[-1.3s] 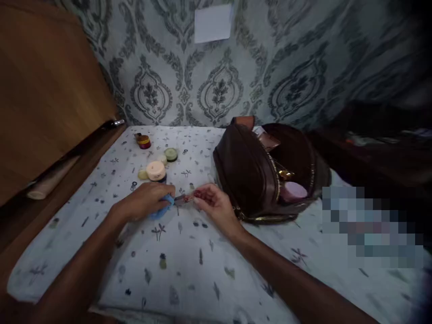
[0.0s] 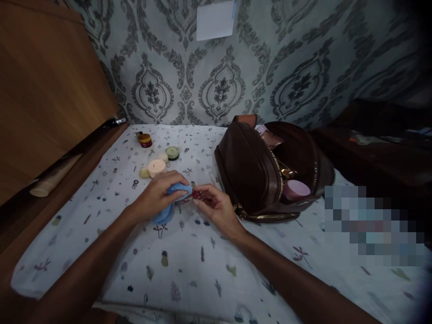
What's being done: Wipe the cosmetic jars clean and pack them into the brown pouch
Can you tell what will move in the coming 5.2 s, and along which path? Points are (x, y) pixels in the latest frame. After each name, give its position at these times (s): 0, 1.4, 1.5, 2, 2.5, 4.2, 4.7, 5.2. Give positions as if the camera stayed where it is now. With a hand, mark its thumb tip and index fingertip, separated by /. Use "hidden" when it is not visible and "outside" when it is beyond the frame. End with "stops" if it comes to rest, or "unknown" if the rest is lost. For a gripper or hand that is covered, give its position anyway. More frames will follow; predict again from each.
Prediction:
blue cloth: (169, 203) (151, 213) (152, 214) (168, 211) (171, 211) hidden hidden hidden
pink lip gloss tube: (194, 194) (188, 198) (189, 198) (197, 197) (196, 205) (277, 240) (332, 197) (417, 130)
left hand: (187, 190)/(187, 190) (174, 200)/(166, 201) (175, 199)/(168, 201) (194, 200)/(197, 195) (195, 205)/(195, 204) unknown
right hand: (192, 200)/(193, 192) (190, 202)/(189, 194) (190, 202)/(189, 191) (192, 206)/(194, 179) (186, 212)/(187, 209) (289, 259)/(284, 258) unknown

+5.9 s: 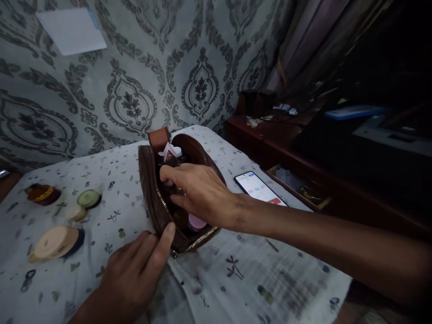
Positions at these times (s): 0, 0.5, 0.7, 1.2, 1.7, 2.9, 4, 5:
blue cloth: hidden hidden hidden hidden hidden (68, 259) (48, 316) (68, 308)
peach jar with navy lid: (59, 242) (59, 242) (59, 242) (59, 242) (59, 242) (92, 254) (107, 260) (113, 260)
left hand: (153, 250)/(174, 224) (151, 247)/(172, 223) (153, 248)/(173, 224) (158, 247)/(173, 224) (112, 260)/(126, 242) (75, 249)/(79, 232) (73, 273)/(83, 263) (82, 266)/(98, 253)
right hand: (176, 193)/(163, 185) (172, 194)/(169, 189) (173, 194)/(170, 192) (180, 187)/(174, 195) (124, 323)/outside (74, 300)/(86, 259) (93, 287)/(97, 255) (100, 280)/(106, 258)

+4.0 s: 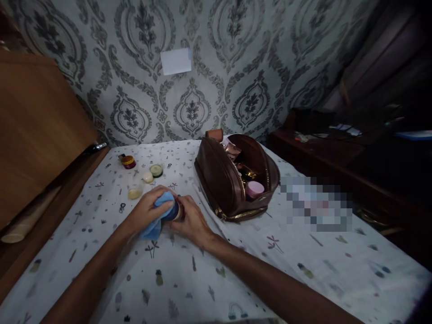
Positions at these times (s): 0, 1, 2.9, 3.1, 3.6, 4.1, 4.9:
blue cloth: (157, 218) (162, 221) hidden hidden (246, 162) (235, 164) (233, 163)
peach jar with navy lid: (174, 210) (178, 211) hidden hidden hidden (294, 157) (241, 163)

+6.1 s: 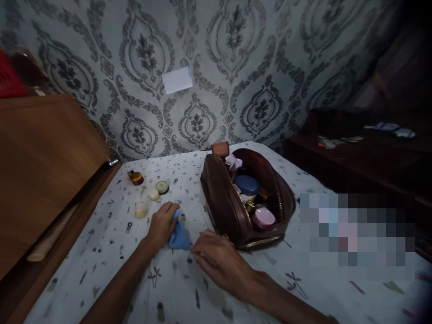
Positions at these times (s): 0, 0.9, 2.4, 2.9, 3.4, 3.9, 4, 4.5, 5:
blue cloth: (179, 234) (151, 222) (135, 198) (141, 192) (136, 195) (145, 183) (146, 182) (180, 185) (189, 193)
small jar with yellow lid: (141, 210) (154, 208) (148, 199) stops
red and gold jar: (136, 178) (136, 178) (140, 183) (187, 190) stops
left hand: (173, 214)/(180, 209) (150, 201)/(150, 204) (136, 188)/(135, 189) (144, 181)/(146, 177) (150, 172)/(152, 168) (170, 177)/(173, 172) (171, 175)/(175, 173) (180, 181)/(186, 178) (188, 192)/(191, 181)
right hand: (196, 253)/(193, 262) (179, 243)/(173, 244) (182, 246)/(173, 243) (182, 246)/(174, 248) (182, 246)/(175, 249) (182, 247)/(174, 248) (182, 247)/(174, 248) (184, 249)/(174, 248) (181, 247)/(173, 245)

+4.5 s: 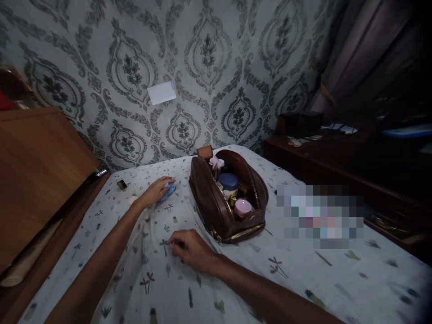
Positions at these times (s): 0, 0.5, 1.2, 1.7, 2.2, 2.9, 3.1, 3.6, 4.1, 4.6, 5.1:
blue cloth: (169, 189) (178, 196) (143, 202) (134, 212) (164, 227) (134, 244) (146, 241) (162, 245) (168, 240) (157, 251) (165, 249)
small jar with yellow lid: (133, 200) (133, 200) hidden hidden hidden (163, 248) (165, 257) (167, 267) (180, 238) (167, 251) (166, 237)
left hand: (169, 185)/(175, 181) (177, 194)/(180, 184) (140, 200)/(140, 192) (129, 206)/(134, 201) (159, 213)/(163, 209) (140, 206)/(145, 212) (142, 209)/(150, 214) (168, 227)/(169, 226) (170, 232)/(173, 221) (165, 220)/(166, 230) (169, 228)/(172, 223)
right hand: (176, 249)/(166, 250) (172, 248)/(165, 247) (174, 248)/(166, 250) (174, 248)/(166, 250) (178, 233)/(171, 226) (173, 241)/(170, 218) (172, 246)/(166, 233) (158, 280)/(162, 253) (165, 257)/(175, 224) (164, 263)/(161, 234) (167, 245)/(173, 230)

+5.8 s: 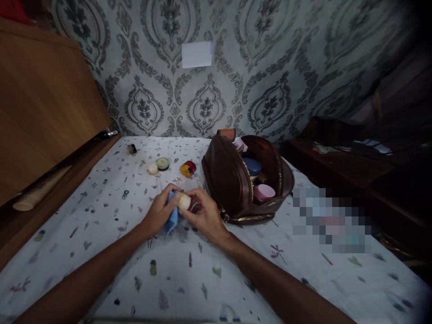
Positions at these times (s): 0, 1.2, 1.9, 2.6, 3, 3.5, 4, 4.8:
blue cloth: (171, 214) (175, 203) (173, 217) (218, 204) (243, 196) (242, 193) (241, 195) (159, 162)
small jar with yellow lid: (184, 202) (185, 199) (189, 197) (262, 168) (269, 172) (252, 183) (255, 187) (255, 187)
left hand: (180, 192)/(180, 197) (180, 199)/(180, 183) (187, 193)/(183, 193) (228, 182)/(229, 177) (232, 194)/(256, 179) (230, 195)/(258, 177) (230, 194)/(255, 177) (159, 156)/(160, 153)
right hand: (180, 210)/(184, 199) (190, 196)/(189, 195) (183, 207)/(188, 191) (261, 181)/(260, 157) (270, 177)/(269, 171) (253, 189)/(255, 186) (269, 169)/(279, 183) (206, 215)/(203, 221)

